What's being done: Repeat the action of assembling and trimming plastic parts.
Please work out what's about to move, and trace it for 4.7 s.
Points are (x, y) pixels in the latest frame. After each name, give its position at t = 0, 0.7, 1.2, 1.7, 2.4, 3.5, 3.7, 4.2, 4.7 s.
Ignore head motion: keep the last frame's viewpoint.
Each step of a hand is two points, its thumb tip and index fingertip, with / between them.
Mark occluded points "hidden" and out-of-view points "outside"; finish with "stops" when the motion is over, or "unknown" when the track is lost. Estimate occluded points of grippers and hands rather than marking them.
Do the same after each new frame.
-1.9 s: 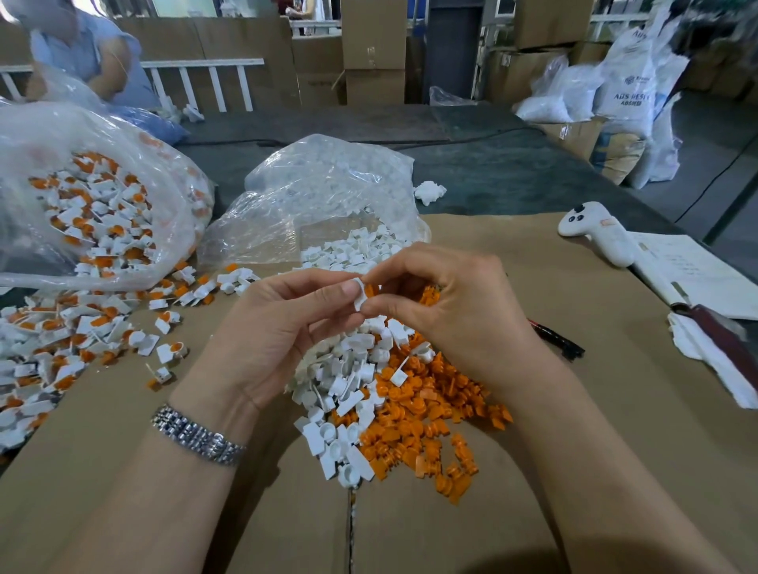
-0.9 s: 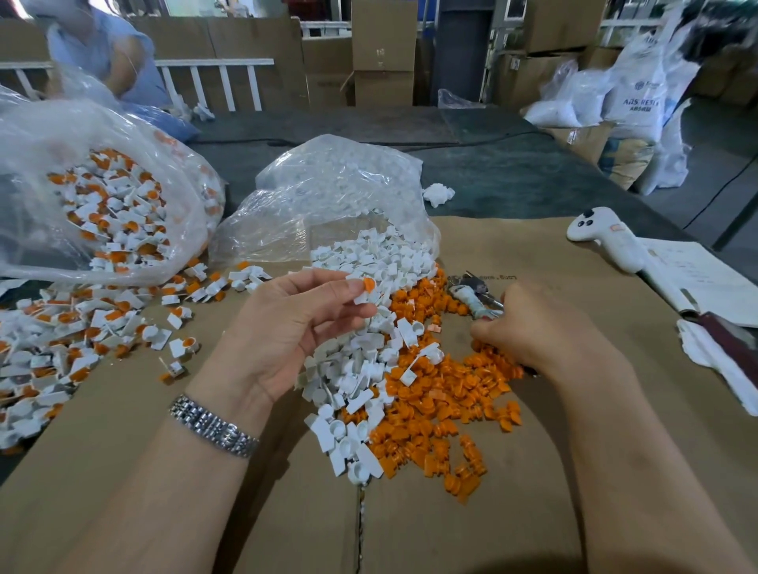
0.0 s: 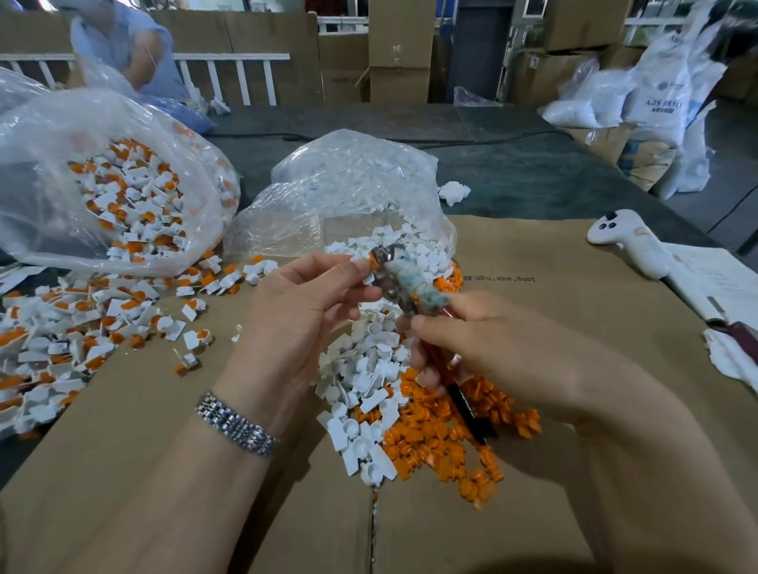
pliers with red and black handles: (429, 310) (419, 311) (511, 288) (507, 305) (617, 343) stops
white plastic part: hidden hidden hidden (372, 315) (378, 288) (400, 285) (400, 288) stops
orange plastic cap: hidden hidden hidden hidden (458, 285) (414, 277) (413, 284) (415, 292) (411, 291)
left hand: (371, 265)/(365, 263) (354, 262)/(354, 265) (330, 289)/(340, 284) (369, 318)/(369, 314) (373, 286)/(384, 278) (393, 289)/(415, 283) (395, 292)/(417, 285) (397, 288)/(412, 293) (398, 299)/(399, 292)
right hand: (410, 318)/(408, 348) (396, 299)/(393, 346) (480, 289)/(517, 297) (475, 313)/(518, 298) (453, 285)/(456, 277) (418, 294)/(410, 262) (417, 296)/(406, 271) (413, 303)/(410, 279) (412, 299)/(407, 277)

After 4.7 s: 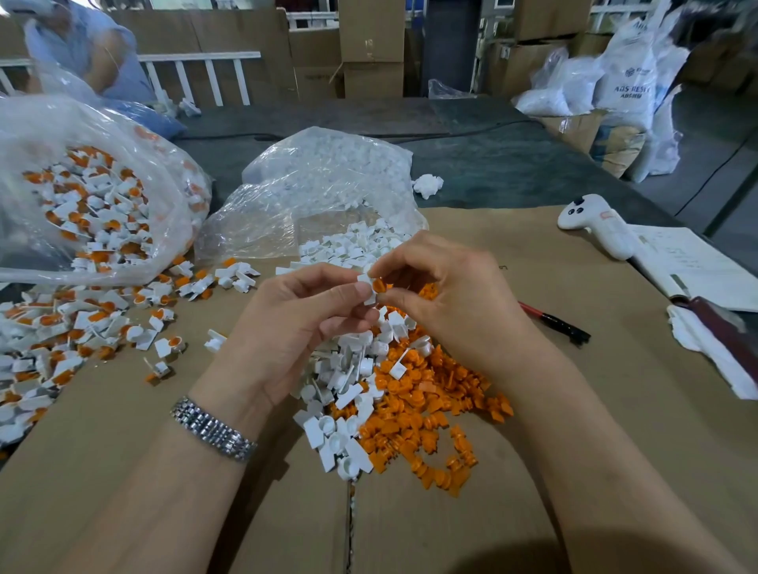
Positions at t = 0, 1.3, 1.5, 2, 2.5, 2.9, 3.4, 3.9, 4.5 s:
pliers with red and black handles: (533, 312) (411, 297) (402, 300) (395, 306) (388, 303) (433, 260) (475, 285) (471, 283) (532, 308)
white plastic part: (366, 288) (349, 271) (346, 271) (349, 278) (345, 276) (316, 264) hidden hidden hidden
orange plastic cap: (379, 285) (356, 264) (353, 264) (354, 270) (350, 268) (322, 257) hidden hidden hidden
white plastic part: hidden hidden hidden hidden hidden hidden hidden (333, 304) (348, 298)
left hand: (365, 294)/(368, 287) (351, 270)/(348, 266) (348, 272)/(343, 269) (345, 272)/(347, 275) (338, 269)/(343, 274) (306, 256)/(313, 259) (301, 287)/(312, 272) (330, 300)/(335, 295) (340, 297)/(340, 287)
right hand: (381, 293)/(374, 271) (392, 305)/(401, 335) (379, 310)/(393, 345) (376, 308)/(397, 350) (363, 305)/(399, 337) (407, 259)/(418, 306) (449, 296)/(488, 293) (441, 289)/(468, 270) (413, 321)/(412, 317)

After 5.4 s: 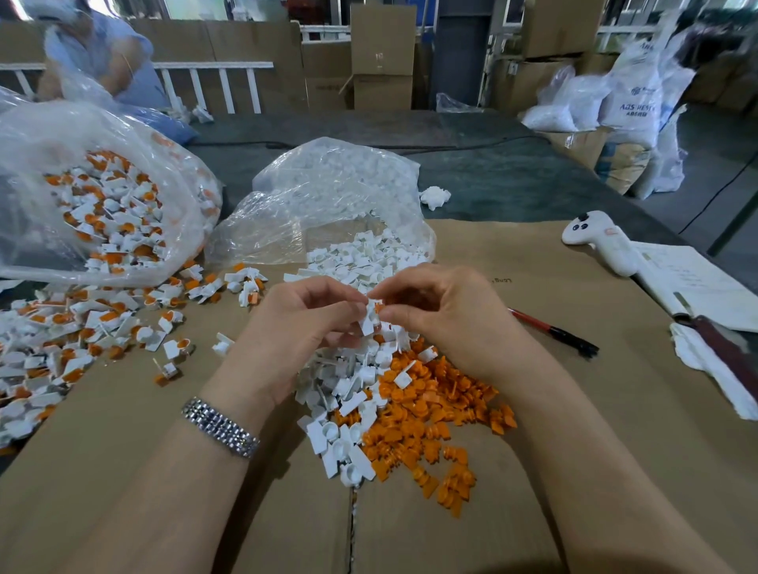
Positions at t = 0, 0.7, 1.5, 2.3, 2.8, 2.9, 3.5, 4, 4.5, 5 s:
pliers with red and black handles: (527, 320) (527, 320) (527, 320) (527, 320) (487, 287) (496, 273) (416, 313) (396, 313) (470, 271) (480, 302)
white plastic part: (370, 316) (376, 312) (368, 287) (368, 296) (357, 288) (354, 284) (355, 283) (350, 288) (252, 273) hidden
orange plastic cap: (379, 308) (386, 311) (380, 284) (375, 290) (364, 282) (361, 278) (361, 276) (357, 282) hidden hidden
left hand: (363, 312)/(366, 307) (378, 316)/(387, 294) (362, 289)/(377, 275) (368, 296)/(367, 290) (362, 289)/(361, 285) (358, 284)/(359, 281) (359, 278)/(358, 277) (356, 290)/(354, 291) (243, 269)/(242, 257) (320, 324)/(329, 320)
right hand: (380, 313)/(372, 299) (393, 309)/(389, 305) (384, 295)/(378, 273) (402, 274)/(408, 257) (469, 300)/(487, 315) (472, 283)/(478, 297) (390, 320)/(417, 352) (368, 315)/(410, 347) (430, 256)/(453, 305) (455, 312)/(492, 311)

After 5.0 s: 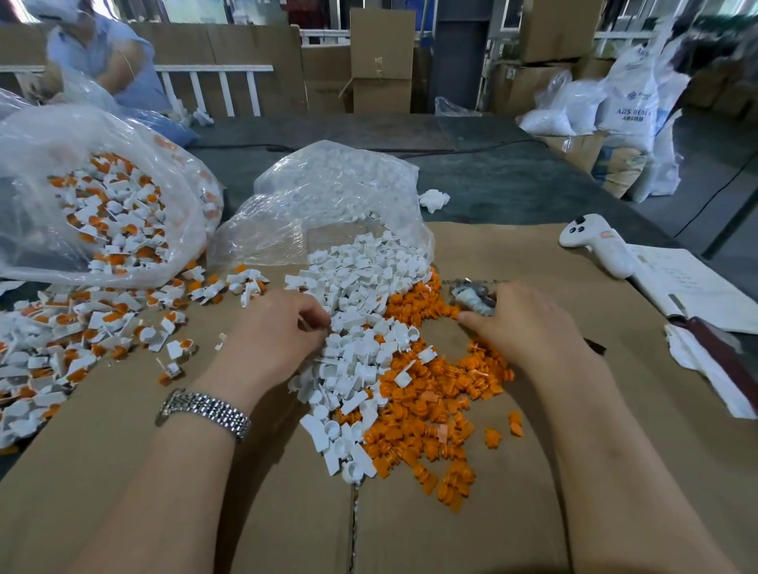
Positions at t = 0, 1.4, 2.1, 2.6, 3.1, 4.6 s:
pliers with red and black handles: (478, 303) (540, 328) stops
white plastic part: hidden (382, 302) (377, 292) (375, 290) (371, 279) (370, 286)
orange plastic cap: hidden (399, 294) (384, 292) (383, 292) (384, 280) (382, 290)
left hand: (322, 324)/(330, 321) (366, 303)/(383, 291) (370, 297)/(376, 281) (373, 310)/(377, 290) (377, 299)/(373, 282) (373, 297)/(370, 292)
right hand: (454, 313)/(490, 311) (389, 307)/(395, 290) (389, 288)/(387, 282) (390, 289)/(388, 283) (391, 291)/(383, 275) (380, 297)/(380, 272)

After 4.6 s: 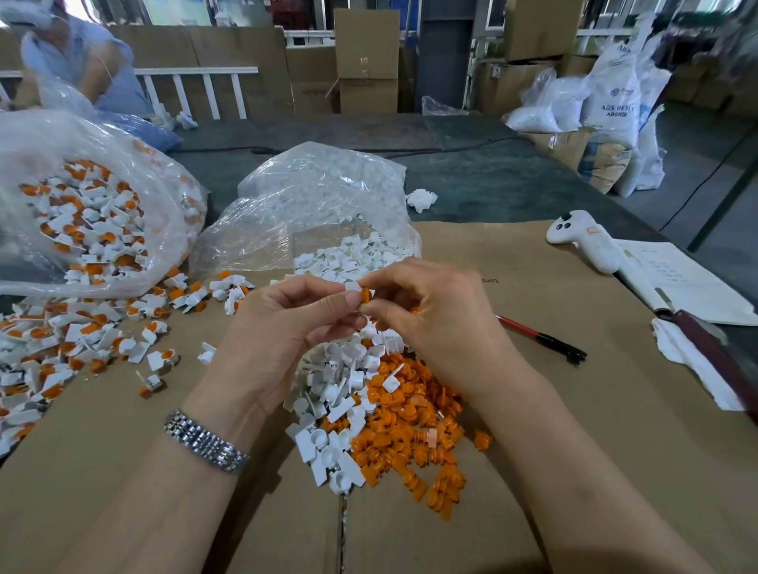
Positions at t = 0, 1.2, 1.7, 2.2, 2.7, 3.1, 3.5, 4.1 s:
pliers with red and black handles: (514, 325) (395, 301) (359, 305) (353, 303) (463, 294) (463, 308) (531, 333) (531, 333)
white plastic part: (353, 290) (337, 279) (336, 282) (303, 272) hidden hidden hidden hidden
orange plastic cap: (366, 293) (343, 273) (343, 273) (310, 267) hidden hidden hidden hidden
white plastic part: hidden hidden hidden hidden hidden (322, 320) (333, 301) (359, 307)
left hand: (356, 301)/(354, 296) (337, 277)/(334, 274) (339, 279)/(335, 282) (300, 268)/(304, 269) (330, 319)/(327, 316) (328, 319)/(320, 316) (326, 308)/(328, 292) (361, 316)/(354, 301)
right hand: (365, 301)/(364, 275) (382, 310)/(409, 338) (346, 307)/(385, 341) (347, 291)/(394, 344) (444, 294)/(480, 303) (446, 314)/(486, 312) (414, 322)/(418, 319) (376, 294)/(374, 285)

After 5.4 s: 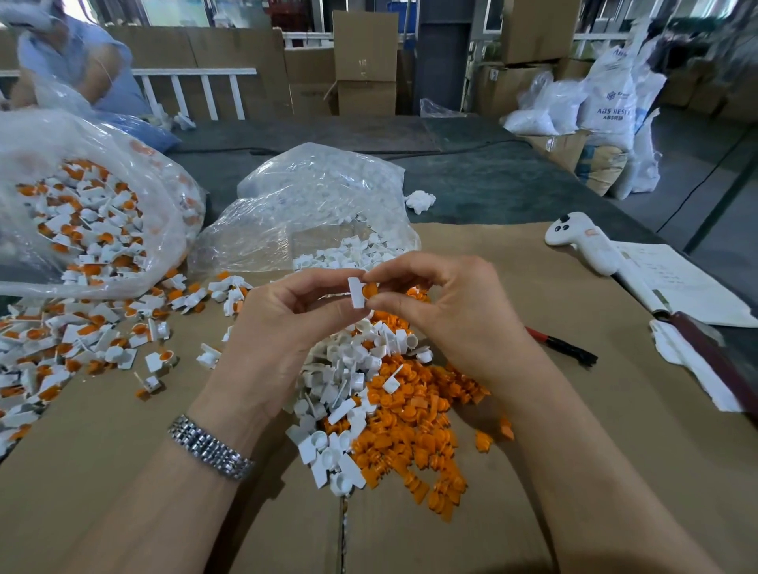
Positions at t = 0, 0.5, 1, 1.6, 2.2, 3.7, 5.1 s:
pliers with red and black handles: (538, 335) (538, 335) (474, 314) (422, 300) (380, 303) (462, 309) (528, 330)
white plastic part: (356, 292) (351, 291) (345, 293) (337, 281) (336, 280) hidden hidden
orange plastic cap: (370, 290) (364, 297) (352, 288) (344, 275) (341, 273) hidden hidden
left hand: (371, 302)/(364, 274) (353, 305)/(350, 302) (345, 289)/(347, 286) (338, 277)/(338, 274) (335, 273)/(333, 279) (328, 336)/(329, 338) (346, 311)/(359, 293)
right hand: (373, 298)/(366, 274) (360, 306)/(361, 284) (458, 329)/(488, 329) (401, 321)/(413, 344) (353, 304)/(376, 340) (439, 320)/(476, 316) (377, 280)/(379, 281)

